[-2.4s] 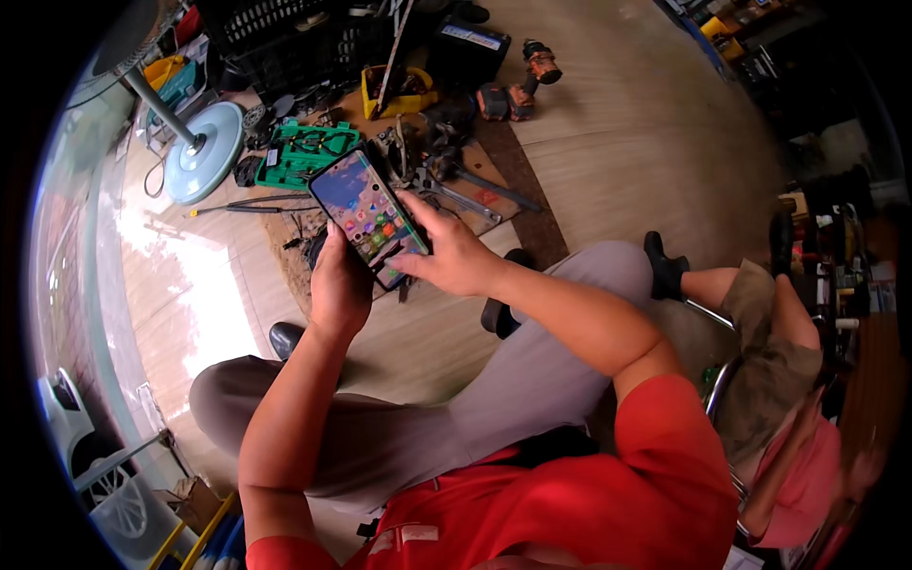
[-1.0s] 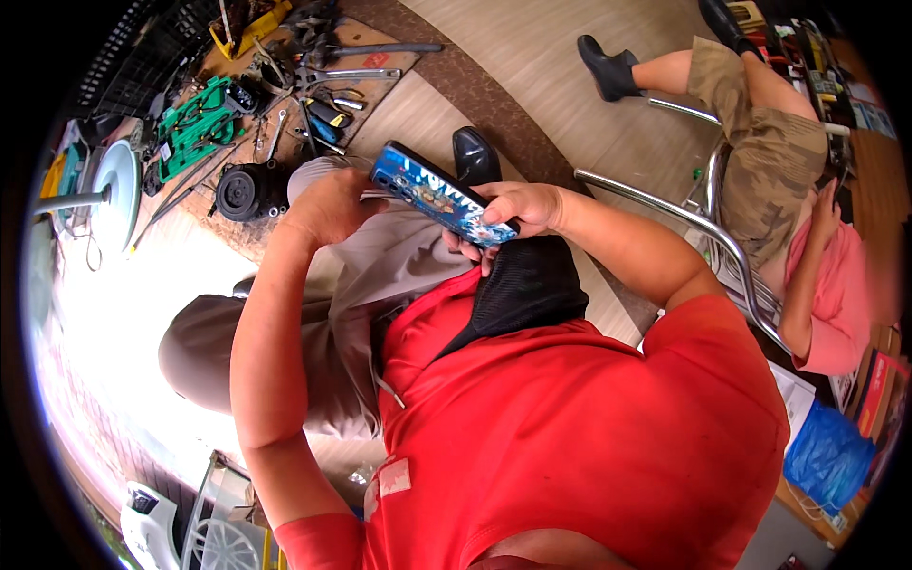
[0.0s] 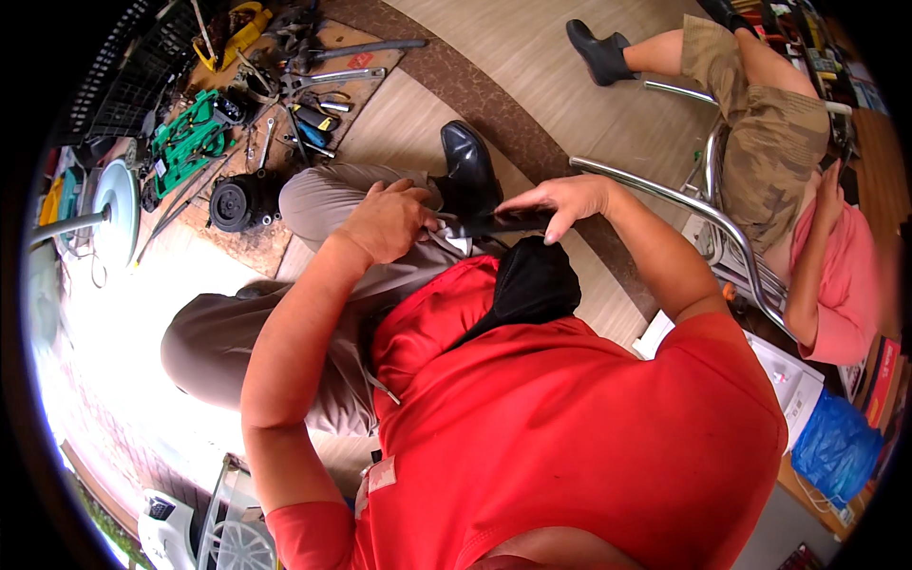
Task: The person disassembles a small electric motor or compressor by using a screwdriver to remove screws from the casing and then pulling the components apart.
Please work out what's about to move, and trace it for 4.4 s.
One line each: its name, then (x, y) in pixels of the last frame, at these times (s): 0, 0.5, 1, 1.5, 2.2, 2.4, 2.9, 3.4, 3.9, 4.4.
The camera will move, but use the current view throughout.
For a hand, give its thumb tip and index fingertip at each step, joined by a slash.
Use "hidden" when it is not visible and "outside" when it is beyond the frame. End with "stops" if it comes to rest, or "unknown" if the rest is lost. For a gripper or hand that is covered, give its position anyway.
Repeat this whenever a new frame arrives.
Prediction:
left hand: (419, 239)/(433, 232) (467, 228)/(481, 219) (470, 217)/(483, 206) (444, 232)/(454, 222) (145, 282)/(121, 266) (129, 283)/(111, 269) (159, 216)/(145, 200) (157, 234)/(144, 223) (160, 238)/(151, 236) (164, 242)/(150, 226)
right hand: (549, 245)/(500, 215) (498, 254)/(466, 206) (465, 240)/(446, 222) (429, 236)/(412, 214) (240, 182)/(224, 167) (250, 188)/(251, 174) (232, 230)/(214, 181) (237, 235)/(221, 185) (249, 220)/(231, 179) (252, 217)/(229, 178)

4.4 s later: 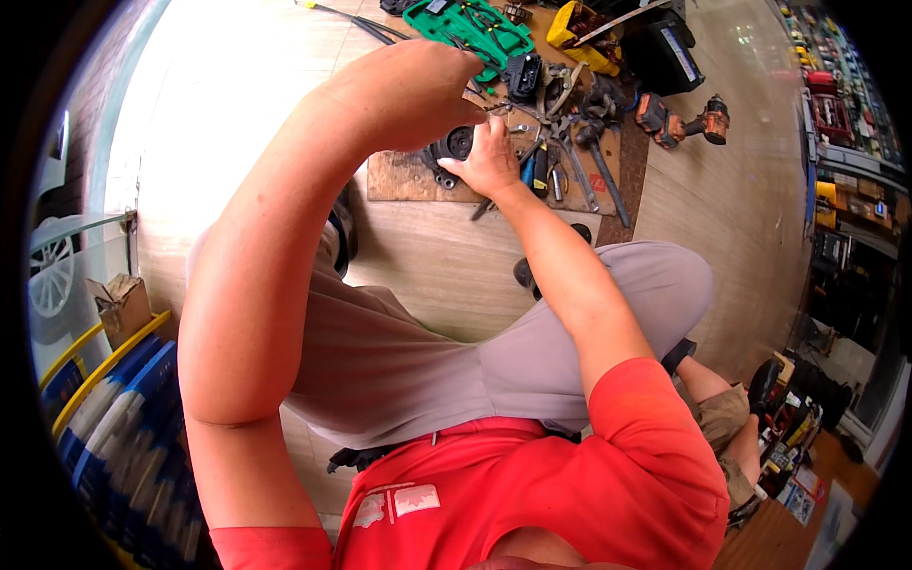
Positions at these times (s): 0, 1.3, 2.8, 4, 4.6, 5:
black compressor with round pulley: (452, 147) (451, 155) hidden (442, 178) stops
left hand: (469, 112)/(469, 72) (475, 123)/(477, 82) (487, 136)/(483, 125) stops
right hand: (443, 162)/(476, 118) (440, 160)/(479, 121) (444, 140)/(466, 111) (447, 162)/(471, 120) stops

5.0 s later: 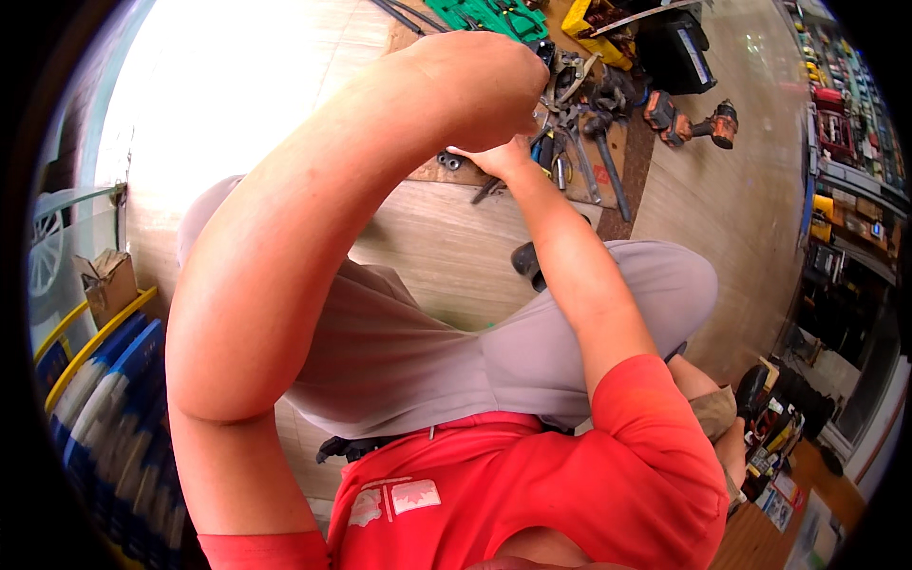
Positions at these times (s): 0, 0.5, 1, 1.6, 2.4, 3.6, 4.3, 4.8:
black compressor with round pulley: (450, 158) (448, 158) (454, 155) (454, 157) (447, 159) (448, 124) stops
left hand: (512, 118)/(504, 98) (508, 120)/(509, 100) (503, 120)/(502, 102) (501, 121)/(500, 103) (497, 123)/(500, 103) (482, 119)/(493, 77) (495, 138)/(504, 103) (497, 137)/(504, 103)
right hand: (450, 149)/(471, 93) (451, 143)/(465, 96) (453, 141)/(459, 98) (451, 139)/(458, 93) (449, 137)/(462, 84) (529, 162)/(534, 168) (502, 172)/(503, 173) (542, 165)/(545, 172)

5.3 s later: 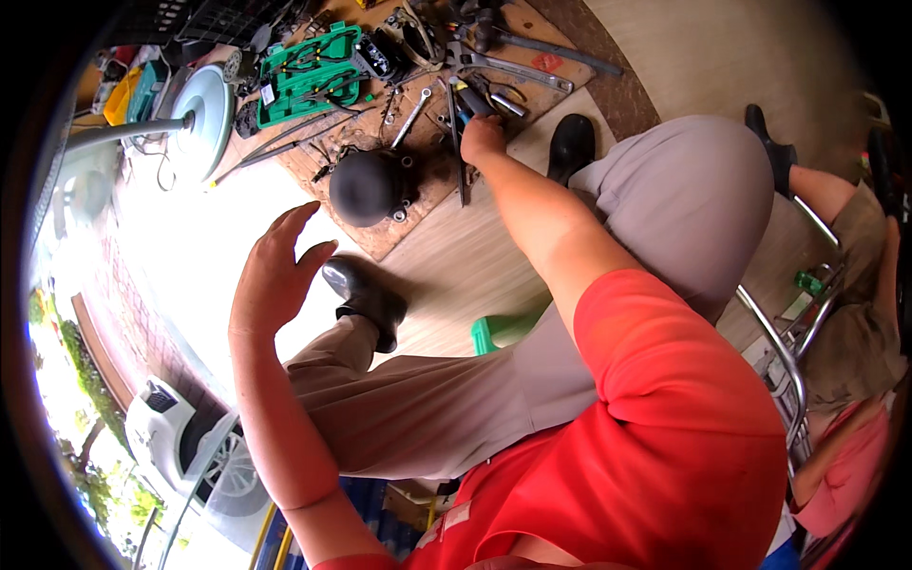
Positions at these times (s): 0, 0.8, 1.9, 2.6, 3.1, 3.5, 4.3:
blue-handled screwdriver: (465, 115) (386, 87) (388, 99) (401, 104) (403, 105) (404, 103) (395, 99)
left hand: (326, 244)/(315, 203) (355, 232)/(314, 189) (374, 228)/(332, 175) (379, 226)/(327, 171) (377, 222)/(330, 169) (377, 222)/(331, 169) (374, 229)/(337, 169)
right hand: (474, 124)/(480, 122) (386, 54)/(397, 62) (376, 79)/(389, 88) (389, 83)/(403, 97) (388, 88)/(397, 95) (386, 86)/(395, 87) (381, 80)/(388, 82)

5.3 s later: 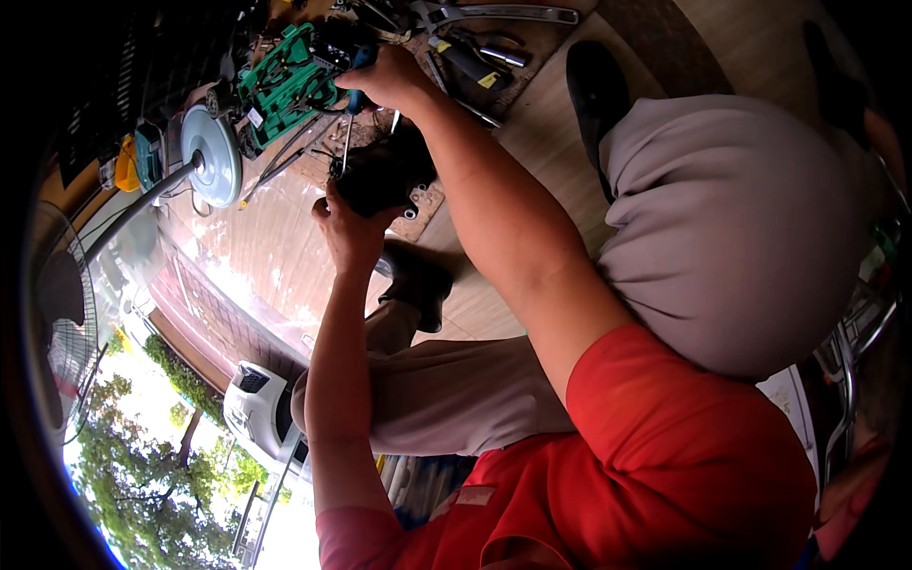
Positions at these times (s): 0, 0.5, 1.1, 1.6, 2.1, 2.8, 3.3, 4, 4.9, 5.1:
blue-handled screwdriver: (355, 100) (362, 100) (352, 97) (344, 104) (352, 96) (333, 109) (372, 94) (362, 99) (340, 101) (347, 102)
left hand: (399, 210)/(329, 178) (391, 220)/(333, 177) (393, 218)/(337, 175) (396, 216)/(326, 183) (399, 215)/(328, 198) (401, 218)/(327, 203) (403, 214)/(329, 196) stops
right hand: (332, 83)/(349, 79) (345, 79)/(364, 86) (327, 84)/(352, 77) (321, 74)/(342, 68) (324, 59)/(336, 70) (286, 77)/(304, 75) (349, 58)/(358, 70) (333, 63)/(345, 73) (311, 74)/(326, 81) (316, 70)/(331, 77)

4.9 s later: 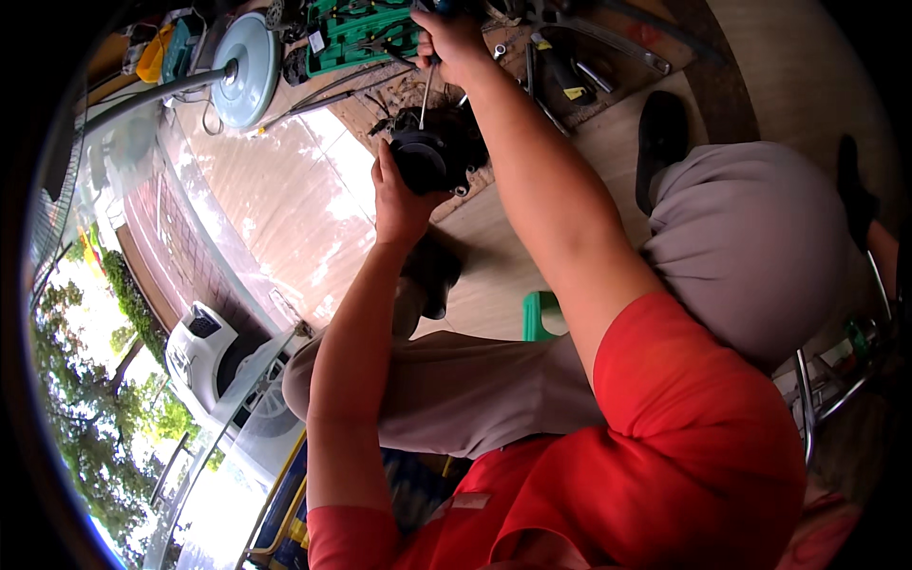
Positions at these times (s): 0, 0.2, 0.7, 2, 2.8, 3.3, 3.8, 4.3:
blue-handled screwdriver: (433, 56) (440, 59) (459, 73) (487, 79) (467, 74) (475, 77) (470, 75) (478, 76)
left hand: (447, 196)/(383, 144) (447, 195)/(383, 141) (452, 184)/(373, 156) (447, 186)/(374, 145) (448, 178)/(373, 162) (450, 176)/(374, 160) (449, 177)/(373, 154) (453, 178)/(378, 151)
right hand: (417, 16)/(429, 30) (424, 15)/(435, 28) (469, 22)/(469, 35) (490, 25)/(493, 43) (459, 17)/(468, 35) (480, 21)/(484, 38) (462, 23)/(476, 37) (480, 20)/(481, 43)

